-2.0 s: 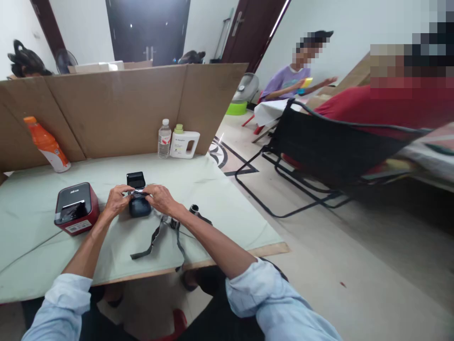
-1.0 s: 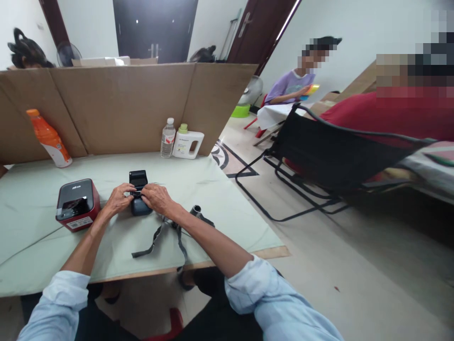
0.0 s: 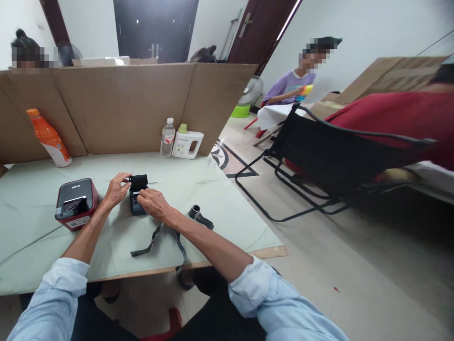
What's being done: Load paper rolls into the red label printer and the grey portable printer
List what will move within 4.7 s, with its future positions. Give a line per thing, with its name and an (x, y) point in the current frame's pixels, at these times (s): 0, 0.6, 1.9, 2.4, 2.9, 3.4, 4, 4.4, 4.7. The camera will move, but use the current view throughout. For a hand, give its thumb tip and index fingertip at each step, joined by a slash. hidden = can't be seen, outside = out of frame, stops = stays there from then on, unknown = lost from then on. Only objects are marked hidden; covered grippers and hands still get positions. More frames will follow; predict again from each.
grey portable printer: (138, 201) (139, 200) (140, 198) (141, 198) (159, 186) (171, 189) stops
red and black label printer: (77, 203) (77, 203) (77, 203) (77, 203) (77, 203) (77, 203) (78, 206) (92, 200) (131, 191)
left hand: (129, 183)/(134, 176) (131, 195)/(137, 190) (137, 214)/(134, 192) (139, 214)/(140, 183) (158, 201)/(157, 171) (167, 202)/(163, 173) (64, 202)/(62, 200) (84, 196)/(84, 191) (126, 184)/(125, 181)
right hand: (140, 200)/(140, 203) (142, 202)/(142, 206) (146, 205)/(145, 193) (188, 183)/(184, 180) (209, 182)/(203, 181) (209, 190)/(205, 188) (91, 216)/(94, 196) (94, 219)/(94, 200) (135, 201)/(134, 193)

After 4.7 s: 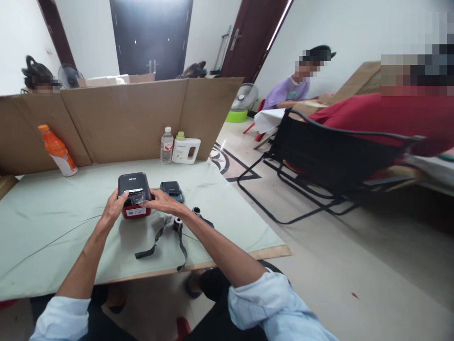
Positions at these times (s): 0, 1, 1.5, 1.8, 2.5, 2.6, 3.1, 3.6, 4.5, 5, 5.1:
red and black label printer: (135, 195) (140, 198) (140, 197) (141, 197) (139, 198) (140, 199) (139, 199) (140, 200) (139, 187) stops
small white-ended roll with dark tail: hidden hidden hidden hidden hidden hidden (136, 192) (129, 186) (187, 201) (184, 207) (183, 207)
left hand: (129, 189)/(129, 186) (131, 207)/(130, 195) (131, 211)/(130, 200) (131, 210)/(130, 202) (132, 207)/(135, 193) (135, 206)/(137, 195) (127, 185)/(131, 184) (130, 192)/(131, 179) (189, 203)/(197, 205) (186, 209)/(193, 208) (187, 208)/(195, 206)
right hand: (138, 204)/(137, 197) (148, 198)/(142, 195) (147, 200)/(146, 186) (145, 206)/(144, 192) (145, 206)/(143, 187) (144, 206)/(143, 186) (145, 192)/(142, 196) (143, 175)/(141, 180) (240, 236)/(241, 241) (221, 252)/(222, 258) (222, 254)/(223, 257)

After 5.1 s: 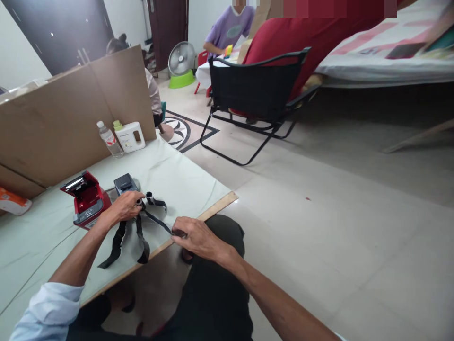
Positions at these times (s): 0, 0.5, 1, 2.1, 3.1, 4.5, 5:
thick white paper roll with dark tail: hidden (126, 214) (127, 218) (119, 219) (93, 263) (106, 268) (104, 261)
thin black roll with dark tail: (150, 198) (150, 198) (151, 200) (146, 206) stops
left hand: (139, 206)/(146, 200) (120, 211)/(127, 204) (121, 216)/(126, 215) (113, 222)/(122, 217) (89, 280)/(88, 241) (109, 291)/(107, 241) (98, 286)/(96, 231)
right hand: (175, 236)/(176, 239) (162, 211)/(162, 206) (163, 210)/(161, 206) (131, 222)/(128, 217) (92, 260)/(93, 273) (100, 271)/(111, 272) (107, 261)/(114, 266)

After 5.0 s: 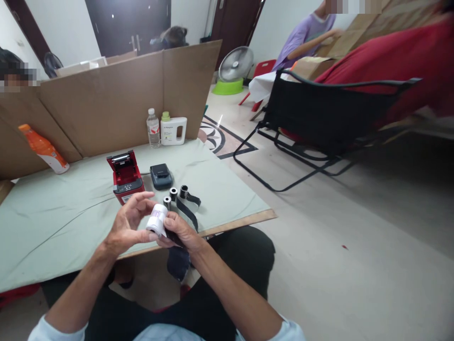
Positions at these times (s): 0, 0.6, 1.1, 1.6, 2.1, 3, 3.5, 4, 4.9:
thick white paper roll with dark tail: (157, 220) (157, 221) (156, 222) (153, 223) (152, 223) (145, 218) (130, 189) (124, 175) (125, 180)
left hand: (157, 236)/(154, 193) (159, 236)/(158, 192) (161, 240)/(164, 198) (155, 239)/(168, 206) (153, 236)/(168, 207) (147, 232)/(150, 210) (126, 200)/(134, 191) (120, 179)/(126, 174) (114, 167)/(111, 155)
right hand: (165, 219)/(158, 228) (161, 220)/(158, 229) (158, 221)/(157, 230) (154, 223)/(156, 230) (154, 223)/(155, 230) (148, 218)/(148, 228) (130, 195)/(132, 201) (127, 192)/(127, 182) (127, 200)/(126, 196)

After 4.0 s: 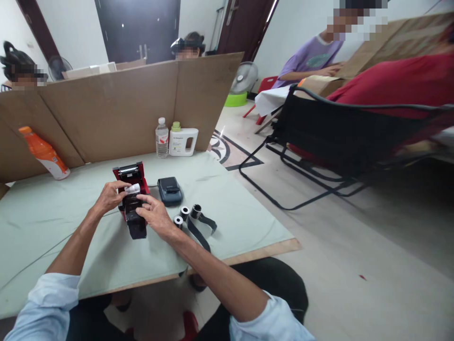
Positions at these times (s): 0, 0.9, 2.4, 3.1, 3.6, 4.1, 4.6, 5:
red and black label printer: (133, 192) (133, 196) (134, 199) (135, 200) (130, 200) (80, 211) (78, 213) (78, 209)
left hand: (126, 192)/(132, 187) (119, 178)/(116, 165) (125, 216)/(125, 196) (128, 216)/(125, 195) (123, 217)/(120, 193) (74, 230)/(69, 207) (69, 232)/(64, 211) (105, 209)/(108, 192)
right hand: (134, 210)/(134, 197) (134, 220)/(133, 214) (156, 209)/(144, 194) (154, 211)/(146, 197) (148, 211)/(137, 200) (96, 221)/(92, 212) (98, 221)/(92, 217) (178, 176)/(169, 169)

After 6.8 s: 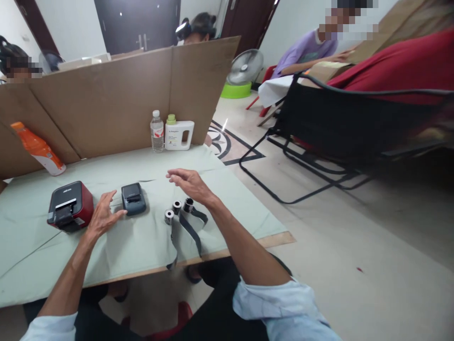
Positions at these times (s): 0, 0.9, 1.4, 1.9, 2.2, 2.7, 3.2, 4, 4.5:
thin black roll with dark tail: (189, 205) (186, 208) (179, 219) stops
small white-ended roll with dark tail: (177, 207) (176, 204) (170, 212) (169, 216) stops
left hand: (124, 210)/(117, 192) (172, 218)/(180, 201) (158, 223)/(171, 204) (142, 217)/(151, 204) (126, 204)/(124, 191) (122, 201)/(123, 195) (123, 198)/(124, 189) (123, 202)/(125, 190) (123, 202)/(125, 189)
right hand: (169, 177)/(164, 175) (175, 199)/(180, 206) (167, 210)/(167, 214) (171, 200)/(171, 206) (152, 201)/(146, 193) unknown

